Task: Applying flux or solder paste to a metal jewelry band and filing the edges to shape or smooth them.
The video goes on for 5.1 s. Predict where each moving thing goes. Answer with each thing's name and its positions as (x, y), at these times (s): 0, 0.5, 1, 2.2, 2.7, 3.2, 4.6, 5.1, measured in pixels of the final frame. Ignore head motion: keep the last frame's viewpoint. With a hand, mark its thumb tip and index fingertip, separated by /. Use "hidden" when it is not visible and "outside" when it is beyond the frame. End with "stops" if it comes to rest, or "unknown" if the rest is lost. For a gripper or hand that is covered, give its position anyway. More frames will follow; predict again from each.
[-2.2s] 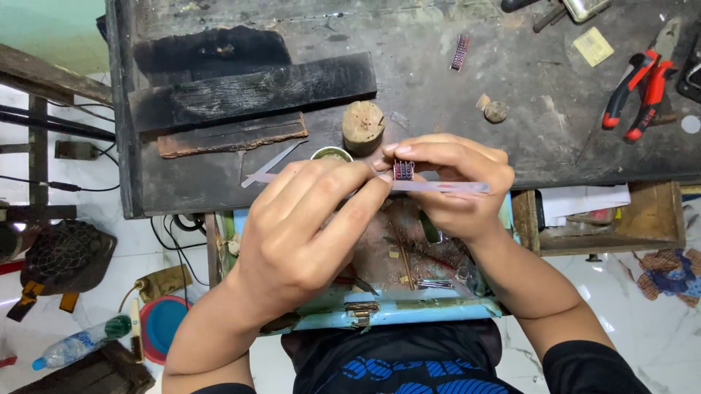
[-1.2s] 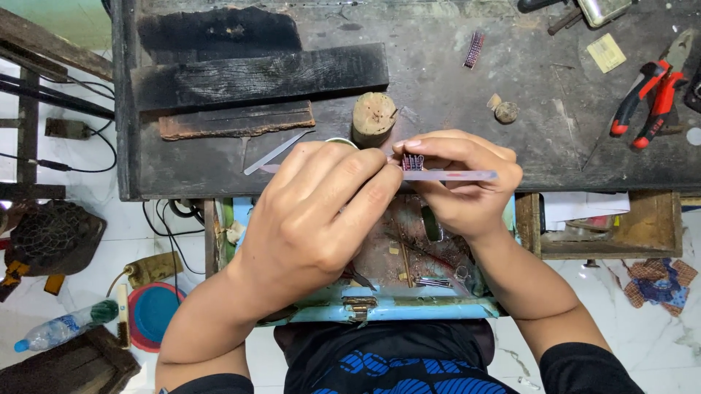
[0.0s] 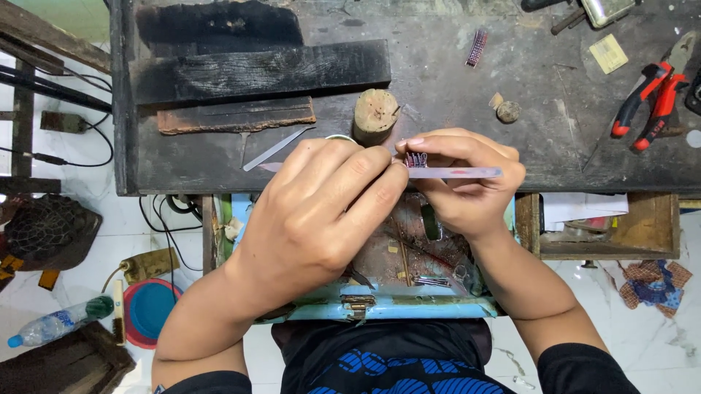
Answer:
curved metal jewelry band: (416, 160) (434, 162) (419, 160) (426, 157) (428, 157) (428, 155) (428, 145) (433, 123)
flat metal file: (411, 173) (394, 105) (348, 142) (340, 186) (344, 187) (345, 188) hidden (396, 145)
left hand: (384, 182)/(394, 168) (387, 156)/(395, 136) (395, 167)/(383, 155) (382, 160)/(385, 161) (384, 156)/(389, 163) (387, 156)/(392, 160) (388, 152)/(383, 144) (417, 129)/(411, 141)
right hand: (408, 161)/(413, 147) (435, 160)/(450, 145) (434, 177)/(459, 169) (445, 163)/(469, 182) (446, 165)/(473, 180) (448, 161)/(474, 180) (452, 169)/(503, 165) (431, 135)/(462, 118)

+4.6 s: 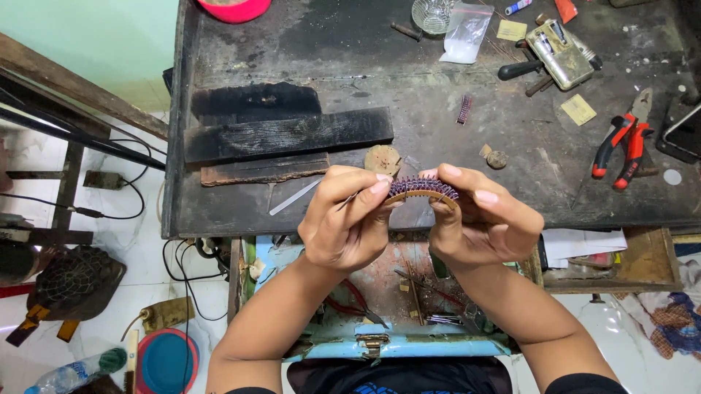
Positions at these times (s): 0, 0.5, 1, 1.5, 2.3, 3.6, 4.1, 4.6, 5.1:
curved metal jewelry band: (421, 187) (425, 171) (424, 181) (417, 184) (411, 182) (411, 195) (405, 199) (404, 192) (406, 189)
flat metal file: hidden (395, 188) (398, 195) (407, 196) (399, 192) (405, 204) (402, 209) (400, 202) (398, 199)
left hand: (391, 193)/(387, 187) (410, 175)/(407, 185) (361, 220)/(384, 192) (385, 210)/(395, 194) (379, 203)/(388, 191) (384, 206)/(390, 202) (383, 208)/(385, 208) (383, 197)/(386, 200) (381, 191)/(380, 196)
right hand: (442, 205)/(481, 201) (424, 180)/(448, 167) (424, 188)/(429, 168) (414, 194)/(423, 172) (414, 193)/(418, 173) (410, 202)/(447, 200) (416, 225)/(438, 207) (409, 211)/(433, 197) (411, 206)/(428, 195)

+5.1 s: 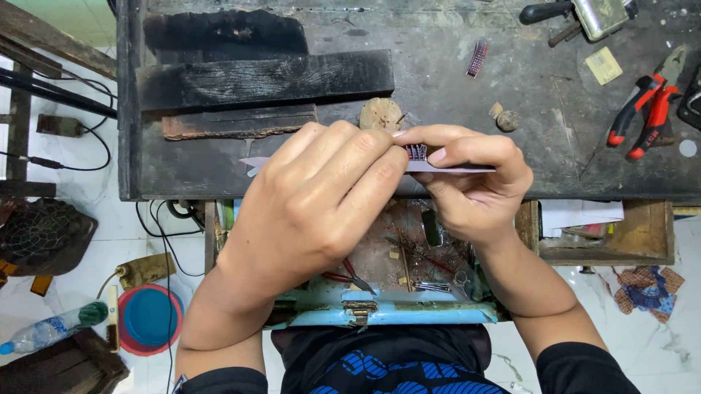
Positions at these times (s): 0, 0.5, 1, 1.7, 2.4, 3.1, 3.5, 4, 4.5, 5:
curved metal jewelry band: (416, 152) (416, 154) (415, 154) (421, 139) (412, 125) (430, 131) (429, 143) (431, 150) (425, 157) (425, 165)
flat metal file: (412, 166) (411, 169) (410, 169) (377, 85) (379, 71) (404, 106) (424, 154) (420, 164) (418, 171) (422, 179)
left hand: (392, 155)/(388, 161) (390, 158)/(387, 166) (389, 159)/(383, 169) (333, 138)/(389, 112) (391, 125)/(393, 109) (355, 128)/(376, 78) (400, 169)/(408, 153) (400, 173)/(404, 170) (398, 171)/(403, 167) (401, 175)/(399, 178)
right hand: (421, 173)/(443, 160) (423, 173)/(445, 164) (419, 175)/(443, 161) (431, 137)/(450, 110) (414, 136)/(426, 102) (426, 133)/(447, 116) (431, 159)/(472, 132) (433, 166)/(458, 161) (425, 171)/(447, 164) (427, 179)/(460, 165)

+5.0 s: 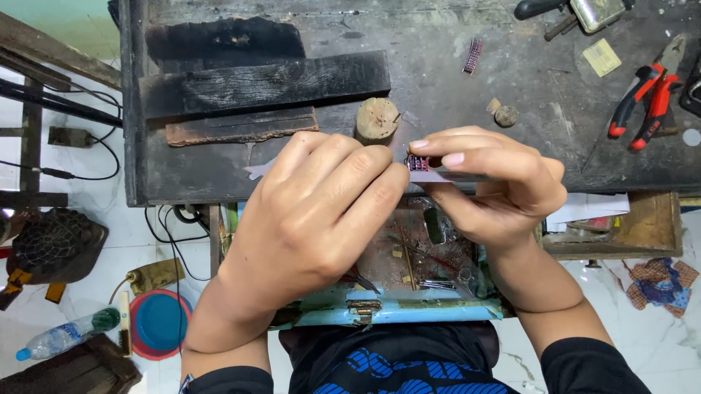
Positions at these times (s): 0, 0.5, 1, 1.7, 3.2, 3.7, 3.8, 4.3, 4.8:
curved metal jewelry band: (417, 163) (415, 168) (414, 165) (414, 156) (416, 121) (422, 131) (423, 129) stops
flat metal file: (413, 176) (413, 181) (413, 177) hidden (408, 268) stops
left hand: (389, 173)/(389, 175) (392, 176)/(392, 178) (395, 171)/(391, 176) (410, 276)/(408, 274) (394, 154)/(376, 85) (394, 157)/(383, 93) (394, 155)/(382, 91) (402, 156)/(387, 94) (402, 145)/(390, 91)
right hand: (420, 176)/(451, 161) (414, 177)/(434, 174) (411, 173)/(432, 172) (421, 156)/(437, 145) (429, 135)/(451, 96) (443, 140)/(466, 101) (444, 138)/(466, 101) (442, 140)/(467, 103) (437, 139)/(464, 104)

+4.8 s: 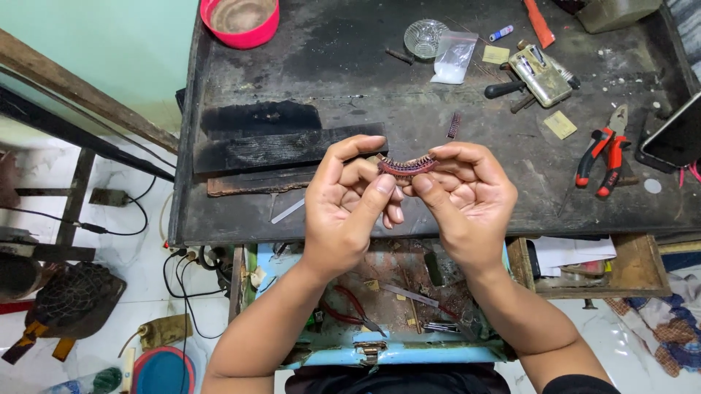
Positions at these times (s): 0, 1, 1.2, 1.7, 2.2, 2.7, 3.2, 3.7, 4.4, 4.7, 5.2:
curved metal jewelry band: (406, 166) (410, 162) (414, 159) (385, 156) (400, 161) (398, 159) (399, 158) (400, 158) (399, 185) (389, 216) (361, 223)
left hand: (389, 179)/(381, 144) (391, 176)/(371, 141) (397, 177)/(382, 164) (387, 173)/(375, 153) (386, 172)/(391, 143) (386, 172)/(385, 142) (388, 171)/(386, 142) (389, 171)/(387, 141) (388, 203)/(378, 164) (370, 225)/(372, 201) (347, 231)/(349, 213)
right hand: (417, 178)/(435, 154) (419, 174)/(440, 153) (424, 172)/(448, 161) (385, 191)/(401, 178) (416, 173)/(440, 147) (414, 171)/(430, 146) (415, 168)/(430, 152) (412, 172)/(436, 147) (399, 194)/(417, 178) (394, 227)/(401, 210) (370, 233)/(372, 215)

